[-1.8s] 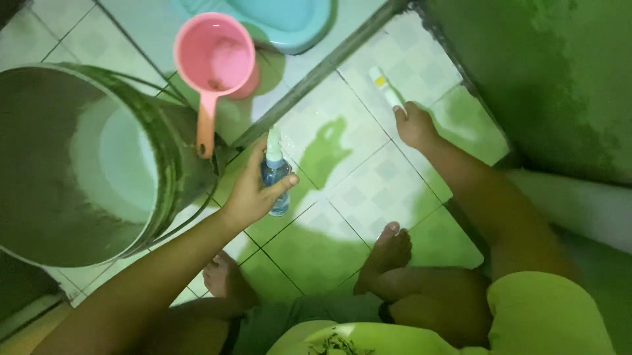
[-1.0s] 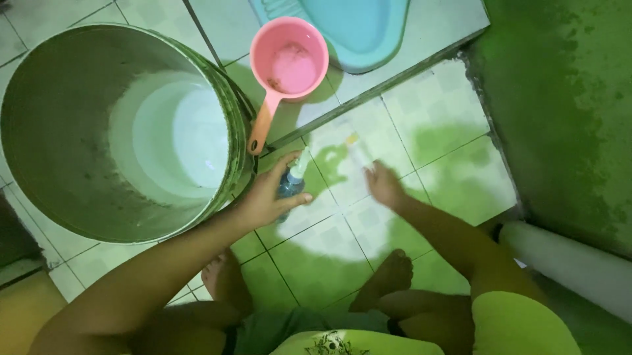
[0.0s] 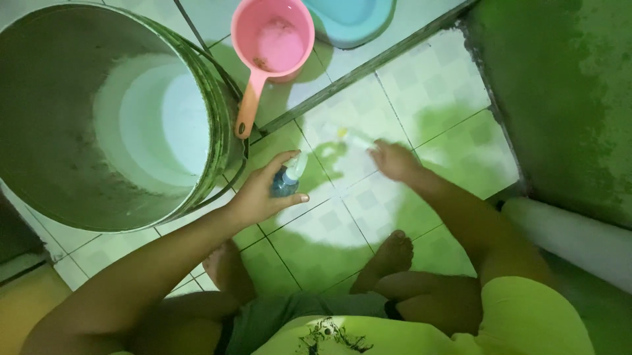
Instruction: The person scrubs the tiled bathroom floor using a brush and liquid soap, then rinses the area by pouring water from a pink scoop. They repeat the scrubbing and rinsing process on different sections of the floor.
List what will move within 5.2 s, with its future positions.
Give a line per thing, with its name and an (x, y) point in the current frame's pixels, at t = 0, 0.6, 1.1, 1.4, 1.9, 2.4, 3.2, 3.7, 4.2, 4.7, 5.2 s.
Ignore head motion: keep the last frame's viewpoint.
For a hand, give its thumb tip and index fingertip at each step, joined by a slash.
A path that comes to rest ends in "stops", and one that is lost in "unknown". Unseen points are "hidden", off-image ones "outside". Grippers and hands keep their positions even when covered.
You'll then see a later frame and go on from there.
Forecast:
pink plastic water scoop: (272, 44) (272, 44) (272, 44) (272, 44) (272, 44) (274, 36) (270, 56) (274, 54) (264, 50) (249, 44) (253, 48)
white scrub brush with yellow dot: (357, 139) (375, 127) (354, 149) (346, 148) (357, 144) (358, 146) (359, 140) (341, 106) (332, 86) (314, 97) (327, 90)
small blue soap spray bottle: (288, 177) (272, 210) (231, 222) (217, 217) (218, 208) stops
left hand: (308, 201)/(298, 154) (275, 228)/(276, 205) (226, 239)/(239, 211) (228, 221)/(225, 200) (260, 289)/(237, 275) (278, 72)/(230, 41) (278, 79)/(289, 97) (282, 87)/(289, 98) (266, 80)/(271, 91) (259, 78)/(259, 79) (264, 83)/(258, 83)
right hand: (370, 152)/(373, 146) (384, 148)/(383, 157) (369, 169)/(373, 170) (362, 167)/(365, 170) (372, 166)/(374, 166) (373, 165)/(374, 172) (375, 163)/(372, 170) (361, 131)/(356, 139) (350, 106)/(348, 112) (337, 117)/(335, 125) (345, 115)/(345, 118)

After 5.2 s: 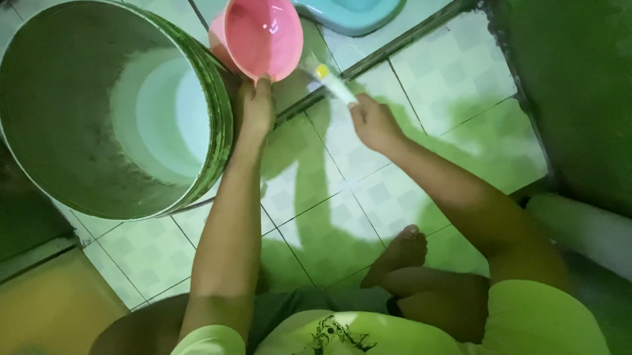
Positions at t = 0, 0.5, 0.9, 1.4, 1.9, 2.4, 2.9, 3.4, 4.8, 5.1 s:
pink plastic water scoop: (258, 41) (261, 45) (263, 44) (269, 54) (286, 47) (310, 22) outside (329, 12) outside outside
white scrub brush with yellow dot: (333, 83) (327, 111) (319, 114) (316, 120) (368, 88) (399, 70) (426, 43) outside outside outside
left hand: (269, 78)/(264, 77) (270, 68)/(259, 68) (268, 79)/(268, 80) (273, 92)/(281, 101) (293, 86)/(288, 90) (322, 69)/(327, 75) outside outside outside outside
right hand: (352, 109)/(353, 111) (354, 133)/(351, 125) (348, 135)/(345, 128) (347, 130)/(345, 121) (394, 105)/(394, 100) (423, 92)/(420, 91) (446, 69)/(438, 78) (440, 16)/(427, 37) outside outside

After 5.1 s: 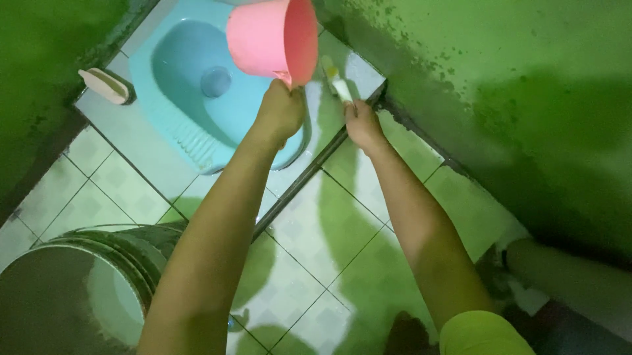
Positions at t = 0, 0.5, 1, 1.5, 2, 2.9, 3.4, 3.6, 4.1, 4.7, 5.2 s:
pink plastic water scoop: (274, 41) (288, 53) (295, 64) (303, 76) (229, 177) outside outside (36, 347) outside (124, 291) (179, 284)
white scrub brush with yellow dot: (339, 84) (348, 103) (368, 100) (346, 132) (323, 170) (298, 250) (249, 237) (253, 242) outside outside (217, 336)
left hand: (297, 95)/(298, 98) (311, 103)/(307, 106) (320, 114)/(312, 108) (317, 140)/(306, 127) (261, 238)/(251, 222) outside outside outside outside (131, 316)/(152, 319) (193, 297)/(198, 297)
right hand: (348, 104)/(344, 114) (360, 119)/(358, 127) (375, 125)/(372, 129) (362, 153)/(363, 155) (347, 191)/(348, 186) (300, 251)/(306, 259) (268, 258)/(273, 264) (271, 266)/(274, 277) outside outside outside

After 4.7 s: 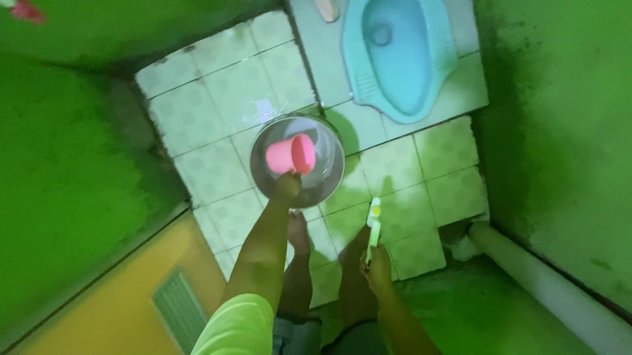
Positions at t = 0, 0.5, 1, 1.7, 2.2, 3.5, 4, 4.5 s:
pink plastic water scoop: (291, 156) (293, 161) (300, 152) (313, 162) (339, 228) (336, 227) (348, 216) (346, 204)
white scrub brush with yellow dot: (374, 225) (359, 203) (366, 218) (371, 209) (401, 229) (377, 207) (376, 193) (374, 175)
left hand: (298, 172)/(297, 177) (305, 174)/(299, 174) (308, 174)/(304, 174) (302, 178)/(304, 191) (333, 259)/(337, 265) (334, 246)/(334, 254) (345, 235)/(347, 244) (347, 224)/(349, 229)
right hand: (372, 249)/(368, 249) (359, 221)/(355, 220) (364, 233)/(362, 235) (368, 223)/(364, 229) (395, 246)/(390, 253) (376, 219)/(377, 226) (388, 203)/(385, 203) (386, 185)/(384, 180)

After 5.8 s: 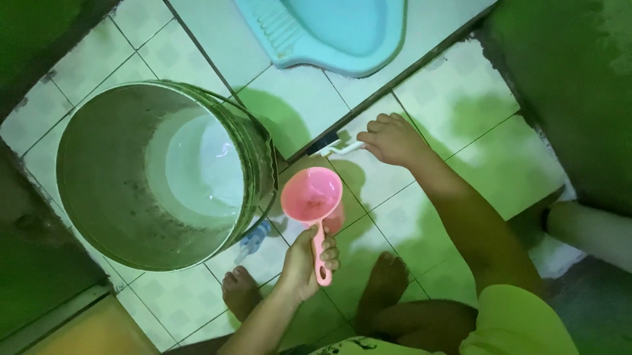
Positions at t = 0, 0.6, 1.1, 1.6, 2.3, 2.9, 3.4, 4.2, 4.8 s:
pink plastic water scoop: (313, 200) (327, 179) (326, 210) (306, 224) (310, 212) (310, 212) (307, 214) (340, 176) (354, 158)
white scrub brush with yellow dot: (339, 147) (376, 160) (383, 170) (387, 166) (385, 177) (383, 172) (418, 124) (409, 137) (405, 139)
left hand: (319, 227)/(325, 232) (331, 204)/(338, 207) (312, 244)/(317, 254) (301, 255)/(292, 257) (315, 205)/(313, 201) (325, 220)/(321, 210) (314, 228)/(312, 242) (353, 189)/(356, 202) (367, 164)/(370, 173)
right hand: (363, 147)/(366, 143) (387, 162)/(382, 157) (405, 177)/(403, 171) (408, 174)/(408, 169) (407, 183)/(405, 180) (402, 183)/(403, 177) (416, 147)/(419, 147) (414, 153)/(422, 152) (416, 156)/(414, 161)

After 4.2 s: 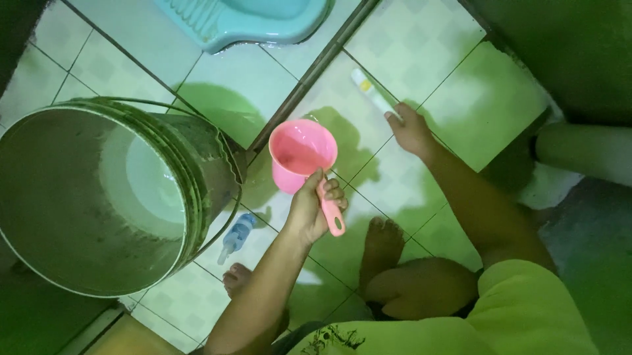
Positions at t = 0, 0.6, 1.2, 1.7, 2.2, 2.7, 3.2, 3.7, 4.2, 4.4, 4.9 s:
pink plastic water scoop: (303, 158) (313, 135) (343, 89) (320, 137) (301, 157) (308, 162) (324, 156) (312, 162) (295, 167) (293, 173) (295, 172)
white scrub brush with yellow dot: (374, 96) (371, 99) (382, 113) (360, 111) (418, 58) (443, 37) (403, 37) (401, 85) (372, 113) (345, 135) (341, 139)
left hand: (321, 168)/(325, 181) (329, 138)/(333, 147) (362, 95)/(371, 108) (338, 149)/(346, 161) (312, 186)/(318, 193) (314, 193)/(319, 208) (327, 189)/(333, 207) (317, 194)/(325, 207) (305, 200)/(314, 213) (301, 207)/(310, 221) (305, 208)/(313, 221)
right hand: (382, 113)/(392, 109) (385, 115)/(386, 120) (384, 120)/(387, 118) (374, 129)/(375, 130) (424, 78)/(424, 86) (456, 72)/(452, 81) (420, 57)/(413, 64) (425, 101)/(421, 100) (376, 133)/(373, 138) (343, 152)/(341, 158) (350, 163)/(357, 155)

